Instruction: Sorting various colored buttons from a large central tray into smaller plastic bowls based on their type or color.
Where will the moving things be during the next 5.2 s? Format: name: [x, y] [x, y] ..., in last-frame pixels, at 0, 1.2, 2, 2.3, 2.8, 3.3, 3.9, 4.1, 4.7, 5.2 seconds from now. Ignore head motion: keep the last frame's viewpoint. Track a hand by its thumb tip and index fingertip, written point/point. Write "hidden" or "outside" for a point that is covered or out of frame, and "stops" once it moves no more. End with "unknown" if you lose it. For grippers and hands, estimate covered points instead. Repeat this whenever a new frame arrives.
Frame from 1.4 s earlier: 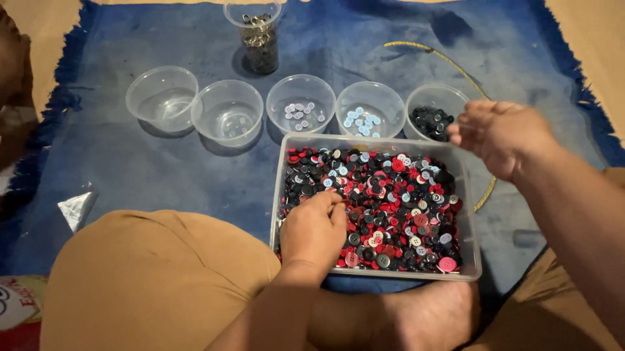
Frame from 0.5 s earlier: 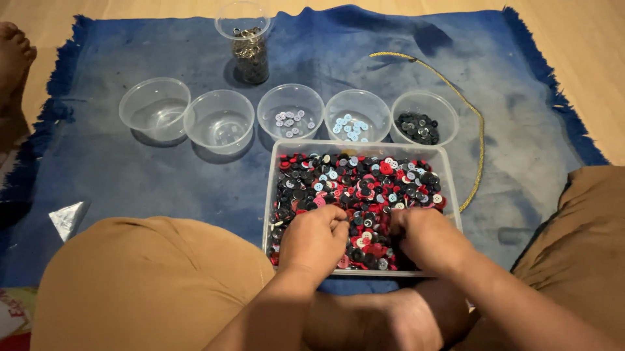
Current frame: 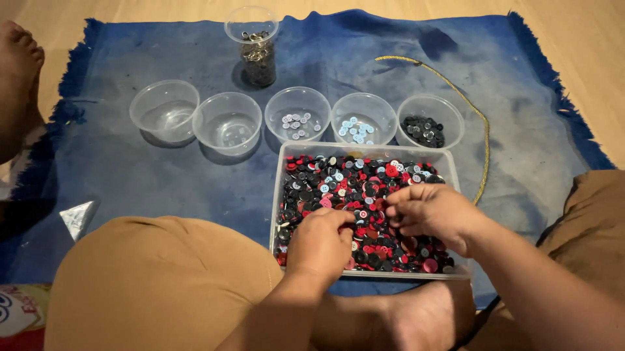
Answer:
small black button: hidden hidden hidden hidden hidden hidden hidden hidden [358, 221] [438, 126]
left hand: [346, 233]/[353, 222] [352, 244]/[354, 250] [353, 233]/[347, 239] [349, 233]/[349, 239] [349, 237]/[353, 236] [344, 235]/[346, 233] [348, 243]/[351, 242] [351, 243]/[355, 238] [352, 228]/[354, 235] [350, 230]/[349, 237]
right hand: [399, 206]/[391, 202] [378, 234]/[376, 225] [436, 149]/[429, 149] [459, 125]/[454, 111] [372, 226]/[366, 214] [382, 229]/[370, 229] [361, 246]/[366, 243] [364, 243]/[366, 243] [366, 228]/[363, 234] [443, 131]/[443, 131]

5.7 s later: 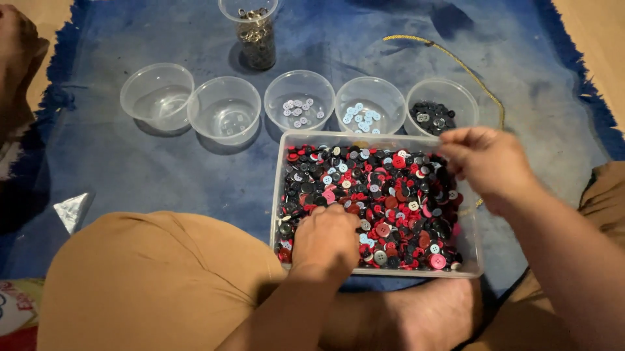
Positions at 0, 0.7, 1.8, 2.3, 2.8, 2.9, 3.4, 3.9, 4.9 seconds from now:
left hand: [347, 234]/[354, 229] [361, 234]/[364, 233] [363, 230]/[361, 227] [364, 228]/[362, 227] [364, 234]/[363, 223] [366, 235]/[366, 225] [344, 236]/[353, 233] [361, 242]/[362, 244] [360, 231]/[369, 233]
right hand: [446, 150]/[444, 143] [406, 232]/[402, 228] [451, 139]/[449, 138] [473, 117]/[474, 110] [438, 144]/[429, 135] [421, 169]/[413, 165] [423, 229]/[408, 237] [382, 236]/[377, 226] [377, 236]/[377, 242]

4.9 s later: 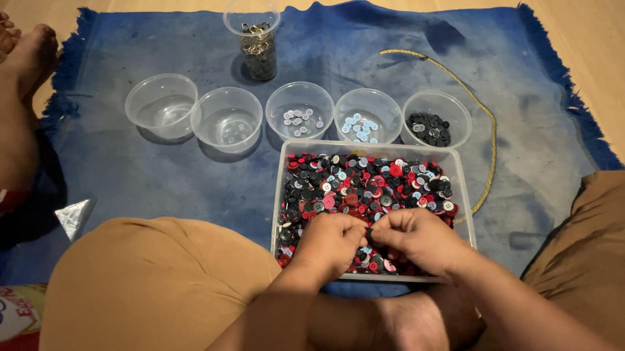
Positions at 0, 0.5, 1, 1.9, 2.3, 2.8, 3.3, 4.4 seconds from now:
left hand: [360, 233]/[368, 235] [351, 228]/[355, 229] [353, 232]/[356, 232] [358, 234]/[362, 240] [369, 240]/[371, 245] [363, 237]/[368, 230] [366, 233]/[372, 235] [360, 252]/[365, 243]
right hand: [376, 238]/[377, 245] [437, 152]/[435, 158] [435, 152]/[432, 145] [390, 236]/[393, 241] [385, 233]/[380, 232] [385, 227]/[378, 222] [371, 242]/[374, 243] [396, 242]/[398, 244]

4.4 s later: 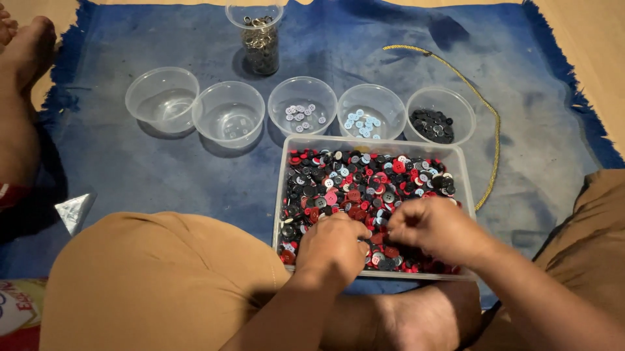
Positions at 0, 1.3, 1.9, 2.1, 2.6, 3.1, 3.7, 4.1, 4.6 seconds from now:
small black button: hidden hidden [294, 105] [294, 105] [284, 100] [273, 95] [335, 160] [380, 209] hidden
left hand: [360, 247]/[365, 239] [323, 151]/[328, 159] [342, 206]/[348, 198] [337, 191]/[334, 187] [294, 114]/[290, 112] [305, 119]/[278, 107] [282, 111]/[289, 100] [372, 198]/[375, 174] [373, 231]/[371, 212]
right hand: [396, 237]/[398, 240] [390, 220]/[382, 221] [363, 260]/[349, 241] [374, 243]/[363, 230] [376, 252]/[367, 238] [374, 263]/[364, 251] [375, 262]/[367, 252] [390, 221]/[379, 210] [449, 153]/[445, 149]

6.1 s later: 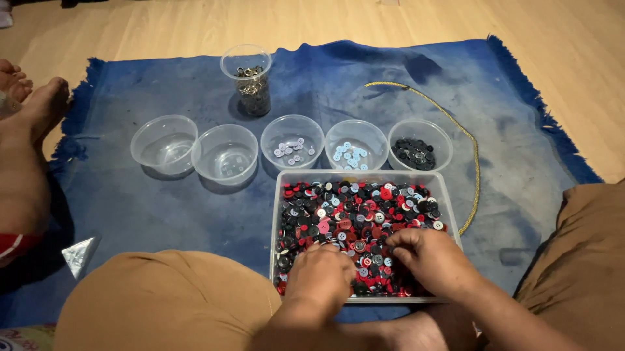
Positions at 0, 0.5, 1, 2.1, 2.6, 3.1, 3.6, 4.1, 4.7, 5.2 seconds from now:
left hand: [339, 279]/[345, 288] [348, 276]/[358, 274] [355, 267]/[359, 238] [327, 276]/[345, 269] [351, 277]/[357, 274] [352, 266]/[350, 258] [347, 261]/[348, 270] [347, 262]/[343, 276] [357, 269]/[354, 281] [352, 273]/[349, 290]
right hand: [399, 253]/[391, 247] [382, 279]/[391, 279] [374, 265]/[368, 267] [392, 248]/[383, 244] [383, 287]/[374, 283] [368, 260]/[365, 266] [367, 259]/[362, 259] [399, 207]/[395, 209] [366, 259]/[363, 262] [377, 262]/[368, 263]

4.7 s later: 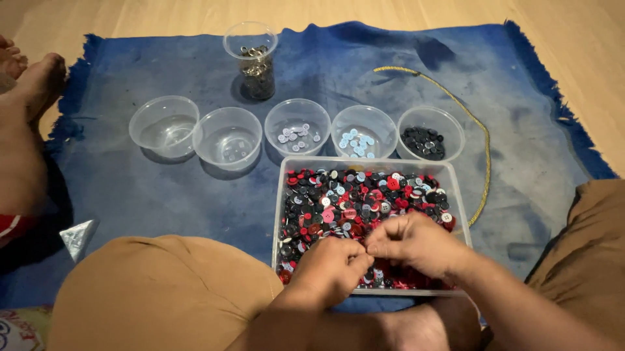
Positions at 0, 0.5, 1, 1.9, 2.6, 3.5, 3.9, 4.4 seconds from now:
left hand: [365, 260]/[360, 272] [359, 264]/[355, 281] [355, 265]/[366, 252] [350, 256]/[355, 251] [353, 248]/[358, 240] [352, 244]/[359, 238] [356, 249]/[365, 241] [348, 257]/[360, 247]
right hand: [374, 250]/[371, 254] [385, 253]/[375, 255] [427, 179]/[422, 182] [388, 253]/[380, 259] [378, 252]/[372, 253] [364, 257]/[358, 253] [370, 259]/[372, 258] [365, 272]/[357, 260]

